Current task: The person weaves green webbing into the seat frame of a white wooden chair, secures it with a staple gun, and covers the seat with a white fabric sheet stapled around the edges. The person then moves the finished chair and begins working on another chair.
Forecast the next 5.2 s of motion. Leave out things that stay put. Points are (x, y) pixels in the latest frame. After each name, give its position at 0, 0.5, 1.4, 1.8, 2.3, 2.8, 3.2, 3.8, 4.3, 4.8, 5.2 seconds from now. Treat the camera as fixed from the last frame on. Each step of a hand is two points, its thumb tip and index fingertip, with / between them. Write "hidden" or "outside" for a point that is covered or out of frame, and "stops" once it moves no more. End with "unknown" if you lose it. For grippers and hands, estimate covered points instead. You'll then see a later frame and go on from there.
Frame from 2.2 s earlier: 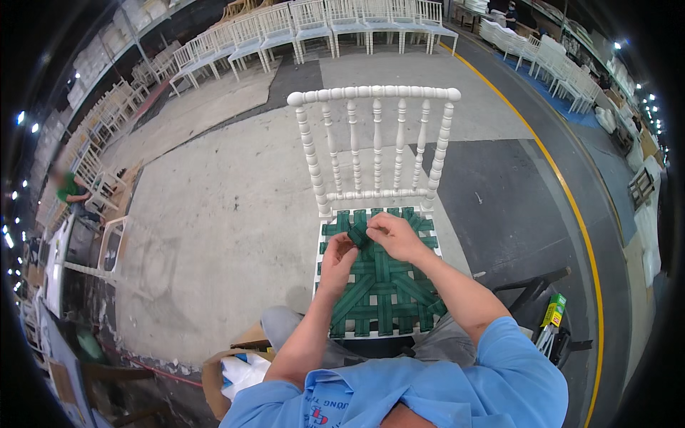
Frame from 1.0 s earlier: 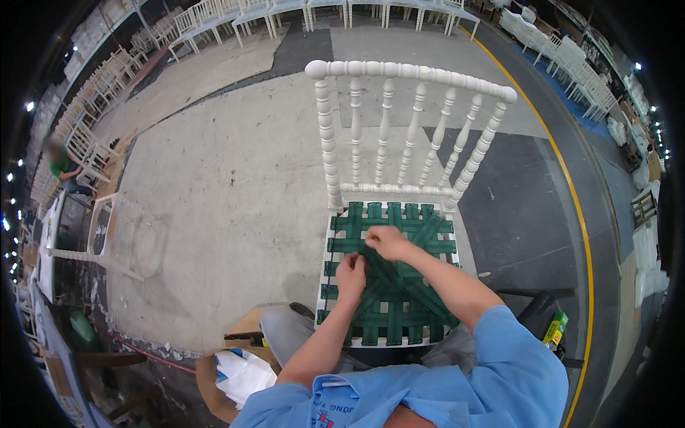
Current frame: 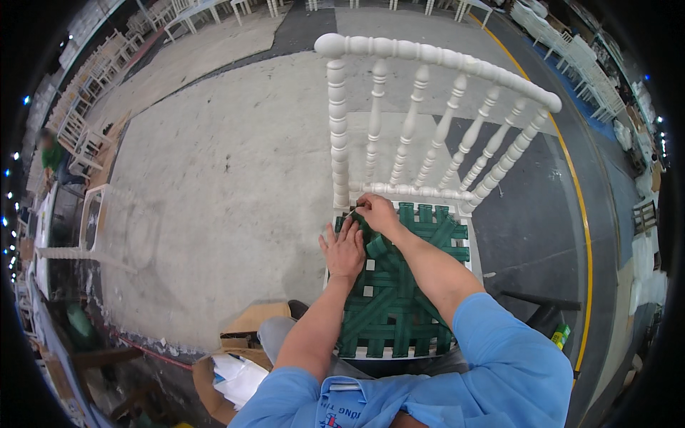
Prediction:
white wooden chair with green webbed seat: (407, 209) (407, 209) (407, 209) (407, 209) (407, 209) (407, 209) (407, 209) (407, 209) (380, 160) (385, 158) (379, 164)
green webbing strap: (376, 246) (352, 224) (374, 224) (375, 228) (378, 229) (379, 236) (381, 236) (374, 226) (388, 265) stops
yellow pneumatic staple gun: hidden (532, 364) (449, 205) (362, 198) (359, 196) (354, 199) (355, 201) (398, 200) (548, 354) (516, 366) (532, 377)
left hand: (359, 231)/(354, 220) (356, 212)/(346, 204) (347, 209)/(342, 201) (349, 212)/(345, 203) (348, 213)/(345, 208) (343, 211)/(344, 211) (343, 212)/(344, 210) (340, 209)/(341, 208) (376, 305)/(392, 269) (377, 312)/(399, 282) (363, 299)/(371, 272)
right hand: (357, 208)/(360, 201) (526, 329)/(527, 327) (437, 205)/(437, 196) (347, 195)/(353, 192) (348, 196)/(355, 195) (343, 201)/(350, 199) (346, 203)/(353, 200) (389, 202)/(395, 202) (554, 332)/(548, 335) (516, 352)/(514, 359) (532, 328)/(536, 322)

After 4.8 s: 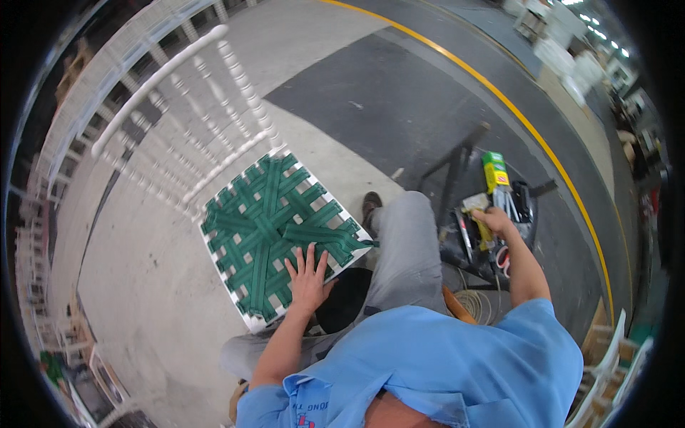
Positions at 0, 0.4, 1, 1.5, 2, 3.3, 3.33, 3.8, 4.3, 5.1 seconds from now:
white wooden chair with green webbed seat: (238, 180) (240, 192) (246, 191) (229, 196) (238, 185) (241, 187) (235, 190) (234, 181) (230, 187) (230, 187)
green webbing strap: (319, 235) (319, 235) (343, 245) (318, 251) (346, 259) (330, 264) (326, 266) (338, 250) (343, 241) (346, 234)
yellow pneumatic staple gun: (478, 223) (502, 219) (502, 219) (502, 219) (502, 219) (502, 219) (502, 219) (499, 221) (431, 212) (349, 241)
left hand: (334, 282)/(326, 250) (316, 283)/(301, 261) (416, 258)/(422, 258) (290, 278)/(296, 261) (293, 274)/(306, 272) (351, 253)/(347, 269) (350, 253)/(344, 269) (349, 247)/(342, 261) (354, 246)/(348, 256) (357, 246)/(352, 253)
right hand: (471, 212)/(477, 217) (465, 186)/(464, 178) (323, 236)/(331, 253) (317, 253)/(326, 263) (380, 260)/(388, 272) (380, 239)/(377, 232) (395, 229)/(393, 223) (495, 225)/(498, 217) (420, 207)/(418, 200) (342, 251)/(343, 241)

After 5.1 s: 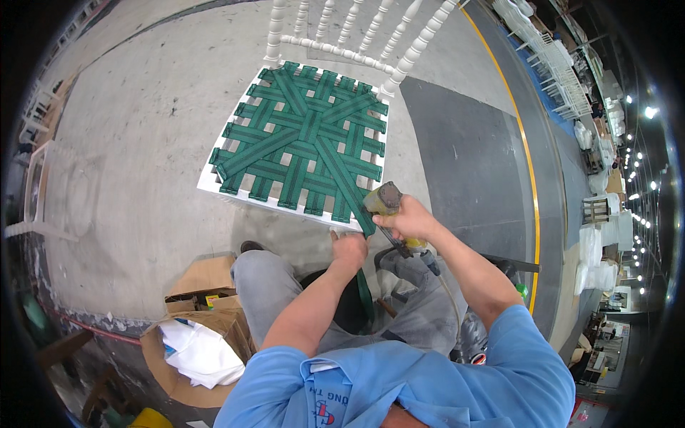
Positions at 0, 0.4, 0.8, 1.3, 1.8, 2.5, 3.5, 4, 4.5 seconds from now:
green webbing strap: (362, 219) (361, 212) (368, 224) (344, 209) (343, 210) (323, 227) (342, 233) (335, 228) (337, 238)
yellow pneumatic staple gun: (394, 217) (389, 224) (427, 223) (401, 215) (388, 216) (533, 299) (499, 339) (499, 339) hidden
red-handled scissors: (478, 356) (478, 356) (478, 356) (478, 356) (478, 356) (478, 356) (481, 358) (499, 300) (386, 235)
left hand: (371, 235)/(358, 236) (372, 235)/(359, 237) (380, 232)/(382, 241) (345, 178)/(356, 187) (342, 177)/(354, 186) (345, 210)/(340, 211) (352, 224)/(351, 236) (347, 208)/(350, 218) (353, 220)/(354, 228)
right hand: (375, 221)/(380, 214) (372, 228)/(376, 221) (404, 220)/(406, 217) (378, 216)/(382, 215) (370, 223)/(377, 220) (523, 280)/(519, 278) (474, 359)/(486, 355) (484, 295)/(499, 277) (390, 242)/(383, 226)

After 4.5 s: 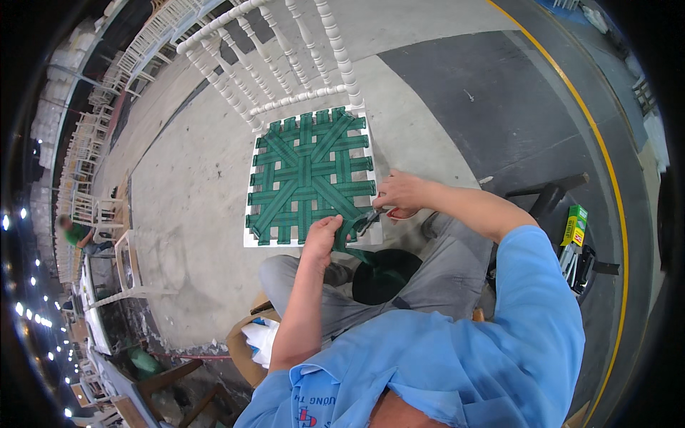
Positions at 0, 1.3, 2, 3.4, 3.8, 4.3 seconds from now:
white wooden chair with green webbed seat: (306, 118) (320, 127) (322, 137) (314, 135) (306, 132) (306, 132)
green webbing strap: (345, 231) (389, 205) stops
red-handled scissors: (380, 215) (556, 321) hidden hidden hidden hidden
white fabric sheet: hidden hidden (242, 347) (234, 359) (251, 313) (291, 284)
left hand: (341, 214)/(346, 220) (331, 235)/(344, 229) (311, 299)/(328, 293) (254, 350)/(251, 348) (323, 317)/(315, 304) (247, 263)/(243, 266)
right hand: (393, 219)/(379, 208) (555, 316)/(568, 310) (344, 207)/(337, 181) (357, 212)/(349, 185) (284, 270)/(284, 268) (347, 247)/(347, 241)

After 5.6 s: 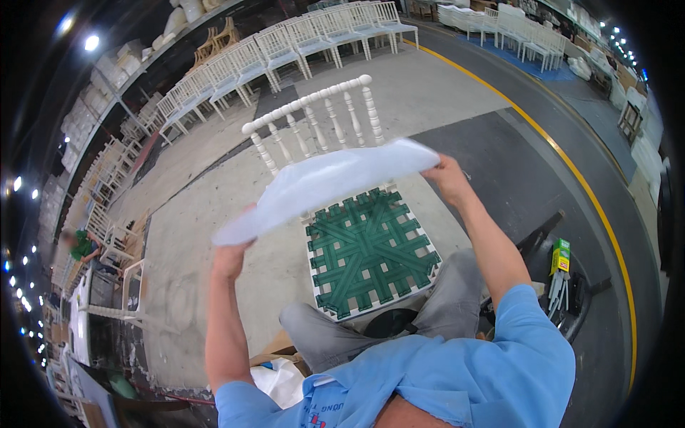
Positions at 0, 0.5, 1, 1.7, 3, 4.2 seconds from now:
yellow pneumatic staple gun: (524, 295) (524, 295) (524, 295) (524, 295) (526, 305) (445, 248)
white fabric sheet: (326, 184) (356, 232) (365, 253) (362, 251) (364, 240) (355, 244)
left hand: (250, 235)/(250, 218) (303, 285)/(310, 282) (300, 300)/(313, 295) (302, 263)/(308, 271) (423, 262)/(417, 243) (425, 262)/(418, 243)
right hand: (417, 171)/(412, 157) (419, 237)/(413, 234) (426, 241)/(425, 238) (415, 240)/(414, 243) (524, 308)/(531, 303) (456, 265)/(438, 248)

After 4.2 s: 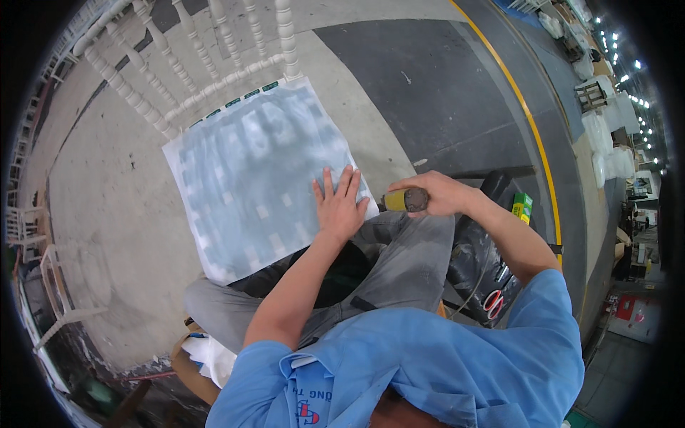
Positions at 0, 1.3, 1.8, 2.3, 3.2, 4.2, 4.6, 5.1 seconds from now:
yellow pneumatic staple gun: (407, 200) (409, 200) (404, 197) (393, 204) (380, 162) (361, 134) (362, 127) (340, 109)
left hand: (366, 198)/(357, 170) (362, 213)/(363, 189) (374, 223)/(369, 191) (371, 224)/(366, 190) (334, 149)/(322, 125) (326, 139)/(322, 117) (322, 126)/(318, 106) (314, 117)/(311, 97)
right hand: (415, 217)/(391, 189) (416, 214)/(395, 186) (410, 216)/(389, 188) (401, 217)/(379, 194) (388, 176)/(362, 153) (369, 150)/(344, 129) (369, 143)/(345, 122) (350, 124)/(327, 106)

